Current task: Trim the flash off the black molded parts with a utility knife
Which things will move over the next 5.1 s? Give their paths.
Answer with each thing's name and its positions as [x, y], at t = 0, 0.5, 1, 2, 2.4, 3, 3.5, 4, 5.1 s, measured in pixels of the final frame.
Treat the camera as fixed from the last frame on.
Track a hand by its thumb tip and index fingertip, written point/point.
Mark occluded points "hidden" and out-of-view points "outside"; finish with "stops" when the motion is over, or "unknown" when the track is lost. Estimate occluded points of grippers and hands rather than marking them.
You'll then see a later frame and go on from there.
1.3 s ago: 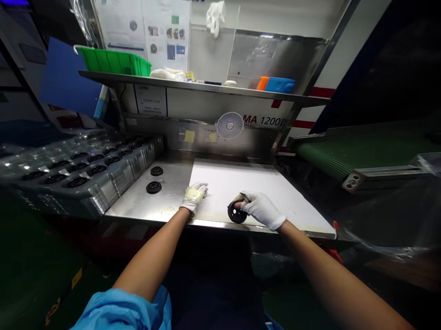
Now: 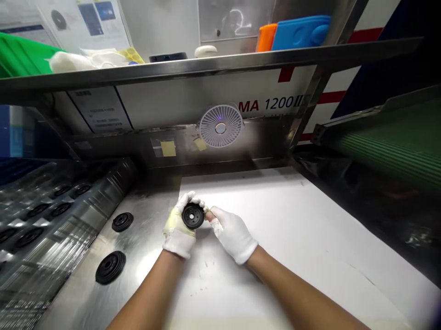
black round molded part: [193, 215] [188, 217] [187, 216] [188, 216] [184, 217] [184, 203] [191, 215] stops
left hand: [190, 194]/[193, 195] [184, 195]/[187, 198] [182, 195]/[184, 197] [184, 197]/[186, 197] [179, 198]/[181, 198] [181, 186]/[180, 187] [186, 196]/[186, 197] [182, 198]/[183, 198] [186, 198]/[188, 196]
right hand: [209, 213]/[210, 222] [201, 224]/[203, 235] [200, 227]/[201, 234] [206, 222]/[206, 229] [201, 224]/[202, 232] [203, 207]/[201, 214] [206, 219]/[207, 226] [199, 226]/[199, 232] [204, 222]/[206, 229]

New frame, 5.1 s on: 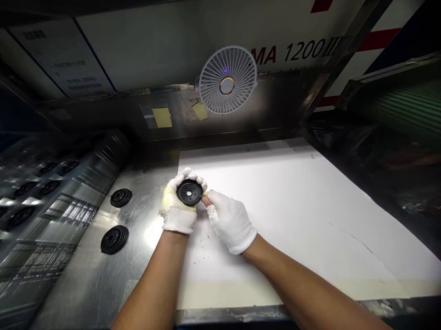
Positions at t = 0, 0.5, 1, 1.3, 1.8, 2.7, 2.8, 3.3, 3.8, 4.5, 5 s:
right hand: [206, 199]/[208, 205] [207, 199]/[208, 205] [207, 200]/[208, 206] [202, 204]/[203, 211] [204, 202]/[205, 208] [204, 204]/[204, 210] [206, 202]/[206, 207] [204, 205]/[203, 211] [205, 203]/[203, 215] [220, 190]/[207, 211] [233, 180]/[233, 162]

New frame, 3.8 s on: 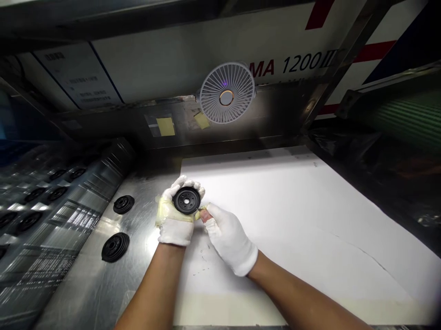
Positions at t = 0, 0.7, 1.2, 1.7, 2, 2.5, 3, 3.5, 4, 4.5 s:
black round molded part: [187, 201] [188, 201] [190, 196] [200, 209] [203, 212] [198, 209] [198, 215] [200, 217] stops
white and black utility knife: hidden hidden [236, 209] [261, 196] [264, 200] [254, 193] [267, 206] [245, 204] stops
left hand: [181, 185]/[183, 180] [181, 188]/[181, 177] [181, 186]/[186, 172] [193, 190]/[202, 185] [195, 196]/[211, 194] [191, 193]/[205, 193] [193, 192]/[208, 197] [196, 197]/[212, 208] [197, 197]/[214, 210] [198, 196]/[215, 214]
right hand: [204, 212]/[203, 224] [219, 199]/[207, 220] [232, 189]/[233, 171] [242, 181]/[238, 170] [234, 188]/[226, 179] [223, 194]/[223, 194] [222, 198]/[227, 198] [212, 205]/[216, 208] [211, 205]/[217, 209] [211, 207]/[218, 211]

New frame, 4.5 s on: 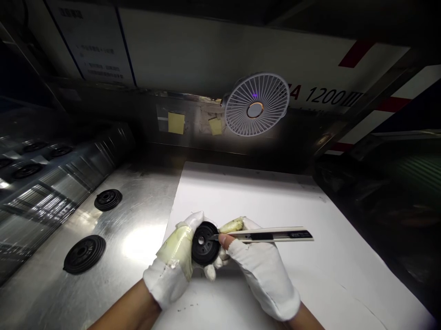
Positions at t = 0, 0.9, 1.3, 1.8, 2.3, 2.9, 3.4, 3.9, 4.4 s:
black round molded part: [205, 243] [204, 242] [204, 242] [204, 243] [204, 243] [206, 231] [209, 235] stops
left hand: [206, 212]/[223, 240] [203, 212]/[222, 238] [204, 212]/[224, 241] [204, 213]/[222, 237] [206, 214]/[221, 240] [205, 215]/[224, 224] [212, 237]/[214, 223] [210, 248]/[215, 227] [215, 244]/[213, 226]
right hand: [221, 232]/[227, 238] [222, 231]/[226, 237] [222, 233]/[226, 238] [221, 233]/[224, 237] [222, 235]/[225, 238] [235, 224]/[236, 230] [236, 226]/[238, 232] [236, 231]/[240, 242] [236, 232]/[239, 243]

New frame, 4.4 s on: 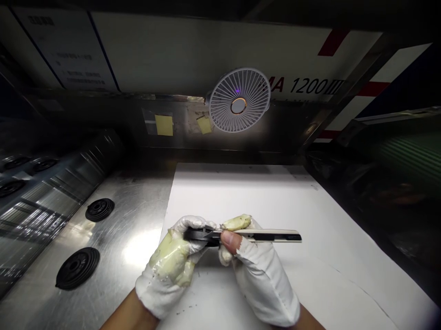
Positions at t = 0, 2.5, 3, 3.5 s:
black round molded part: [202, 237] outside hidden outside
white and black utility knife: [258, 236] [245, 234] stops
left hand: [207, 243]/[204, 226] outside unknown

